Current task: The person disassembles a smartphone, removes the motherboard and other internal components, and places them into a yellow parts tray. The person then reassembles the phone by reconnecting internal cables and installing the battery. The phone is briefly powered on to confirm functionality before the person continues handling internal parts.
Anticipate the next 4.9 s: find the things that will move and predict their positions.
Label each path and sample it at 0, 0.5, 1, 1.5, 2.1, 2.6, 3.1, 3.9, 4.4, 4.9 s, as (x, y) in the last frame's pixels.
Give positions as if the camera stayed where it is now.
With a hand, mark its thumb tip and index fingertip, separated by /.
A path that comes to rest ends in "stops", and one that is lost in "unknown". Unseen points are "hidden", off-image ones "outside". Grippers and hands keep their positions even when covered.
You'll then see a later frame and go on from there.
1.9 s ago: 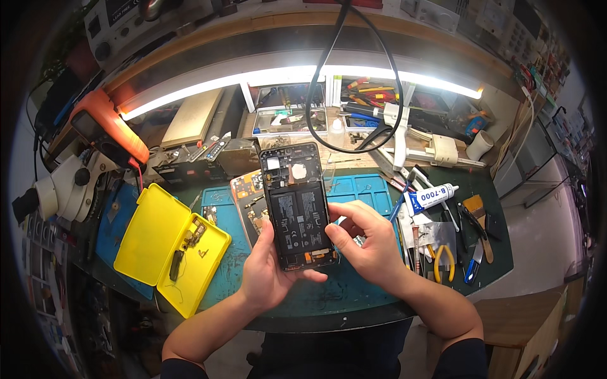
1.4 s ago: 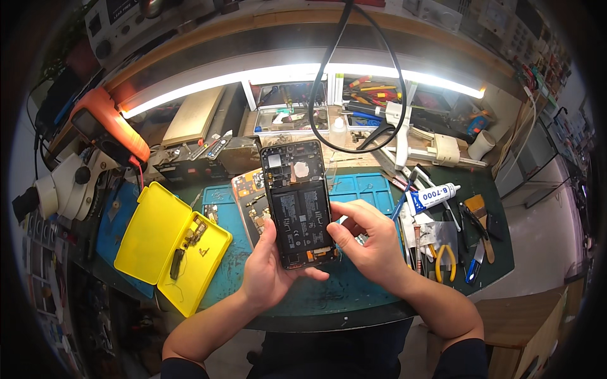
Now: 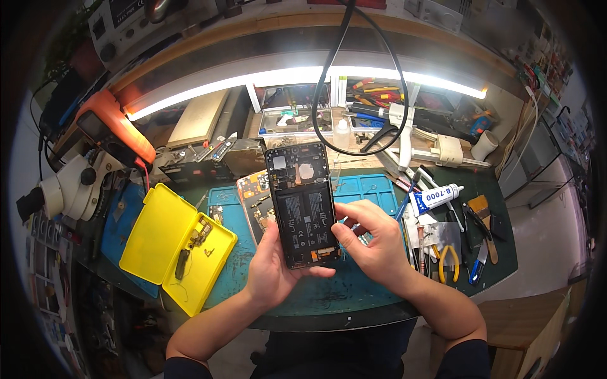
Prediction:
black opened smartphone with battery: (303, 206) (301, 212) (315, 223) (309, 218) (306, 218) (311, 218) (309, 218) (295, 224) stops
left hand: (269, 219)/(312, 211) (274, 222)/(319, 212) (284, 227)/(327, 221) (281, 240)/(327, 233) (289, 242)/(326, 221) (288, 242)/(327, 227) (283, 242)/(330, 221) (276, 251)/(309, 211) (280, 266)/(304, 207) (273, 267)/(307, 209)
right hand: (338, 229)/(334, 207) (335, 231)/(337, 212) (332, 241)/(329, 229) (317, 254)/(321, 237) (317, 254)/(322, 245) (316, 257)/(322, 251) (315, 261)/(322, 256) (306, 272)/(308, 267) (304, 274)/(308, 267) (305, 275)/(306, 272)

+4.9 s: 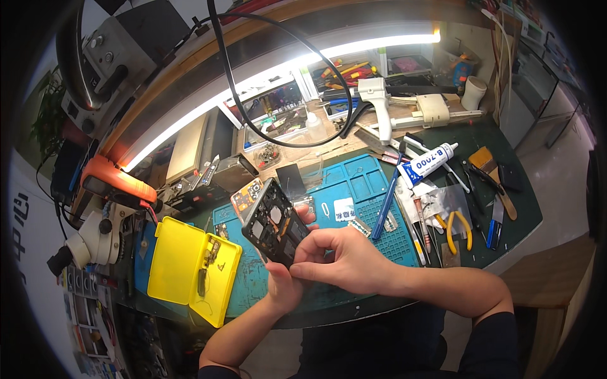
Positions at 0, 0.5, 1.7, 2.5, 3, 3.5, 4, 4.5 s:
black opened smartphone with battery: (276, 227) (274, 227) (276, 228) (277, 224) (272, 223) (272, 220) stops
left hand: (259, 269)/(294, 208) (261, 266)/(293, 209) (264, 270)/(298, 210) (256, 252)/(293, 204) (254, 253)/(283, 204) (253, 249)/(292, 205) (247, 241)/(281, 203) (247, 238)/(292, 205)
right hand: (295, 272)/(299, 269) (297, 274)/(301, 264) (299, 272)/(304, 264) (301, 267)/(303, 260) (300, 266)/(304, 257) (300, 269)/(295, 247) (297, 268)/(293, 246) (298, 267)/(296, 240)

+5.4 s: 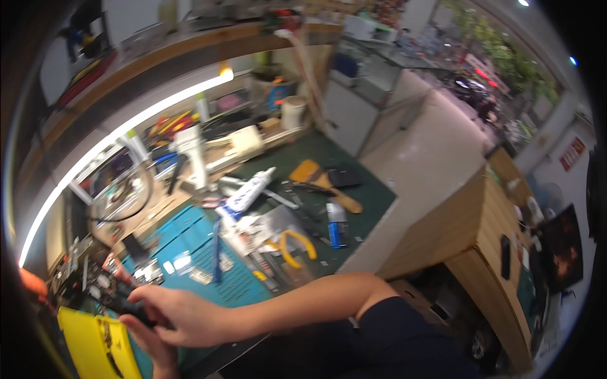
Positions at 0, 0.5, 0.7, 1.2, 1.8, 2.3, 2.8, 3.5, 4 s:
black opened smartphone with battery: (119, 301) (112, 295) (120, 296) (134, 293) (127, 299) (164, 308) (153, 306) (147, 305) (147, 305)
left hand: (117, 317)/(123, 279) (110, 310)/(121, 280) (103, 310)/(129, 273) (136, 297)/(138, 266) (140, 317)/(109, 270) (128, 290)/(175, 272) (119, 301)/(160, 274) (122, 315)/(149, 270) (129, 322)/(152, 270)
right hand: (158, 330)/(137, 299) (157, 326)/(130, 294) (158, 335)/(135, 301) (167, 330)/(153, 321) (156, 296)/(154, 278) (160, 288)/(150, 258) (153, 315)/(147, 302) (154, 317)/(153, 306) (157, 320)/(158, 309)

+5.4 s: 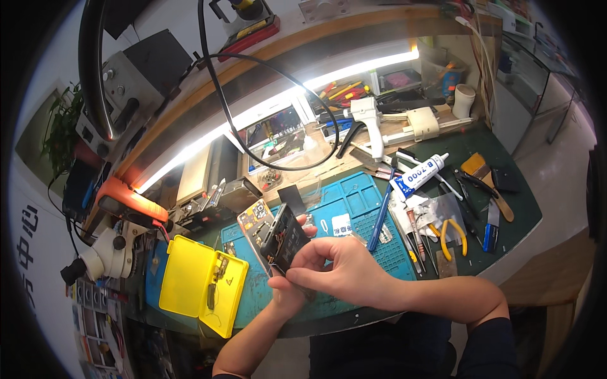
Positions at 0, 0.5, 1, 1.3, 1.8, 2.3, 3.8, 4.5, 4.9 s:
black opened smartphone with battery: (287, 246) (288, 251) (287, 252) (283, 248) (283, 250) (283, 246) (272, 243) (272, 242) (298, 253)
left hand: (262, 283)/(302, 221) (262, 288)/(305, 226) (266, 286)/(301, 227) (258, 278)/(295, 221) (252, 269)/(287, 220) (266, 270)/(284, 217) (252, 264)/(273, 219) (245, 260)/(275, 220) (280, 250)/(296, 226)
right hand: (292, 277)/(296, 273) (291, 284)/(299, 278) (294, 283)/(301, 277) (293, 279)/(299, 270) (292, 282)/(298, 272) (297, 275)/(302, 268) (293, 279)/(283, 239) (289, 282)/(285, 254) (291, 270)/(297, 262)

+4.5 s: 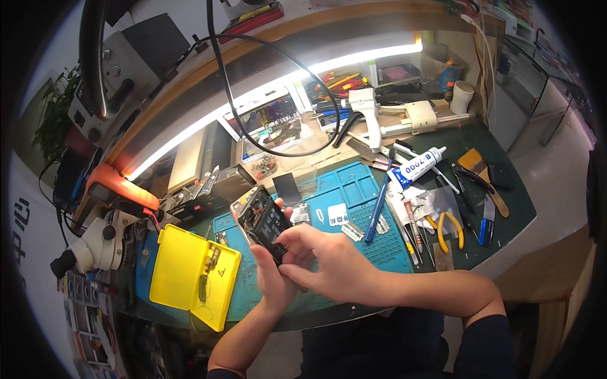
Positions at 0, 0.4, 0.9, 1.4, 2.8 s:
black opened smartphone with battery: (268, 230) (294, 242) (295, 246) (308, 252) (330, 276)
small translucent squeeze bottle: (308, 137) (308, 137) (308, 137) (308, 137) (321, 273)
left hand: (241, 249)/(271, 208) (276, 238)/(292, 215) (286, 241)/(292, 225) (293, 233)/(313, 235) (312, 229)/(361, 247)
right hand: (285, 272)/(281, 243) (288, 259)/(294, 251) (290, 259)/(299, 255) (302, 252)/(310, 247) (365, 265)/(344, 246)

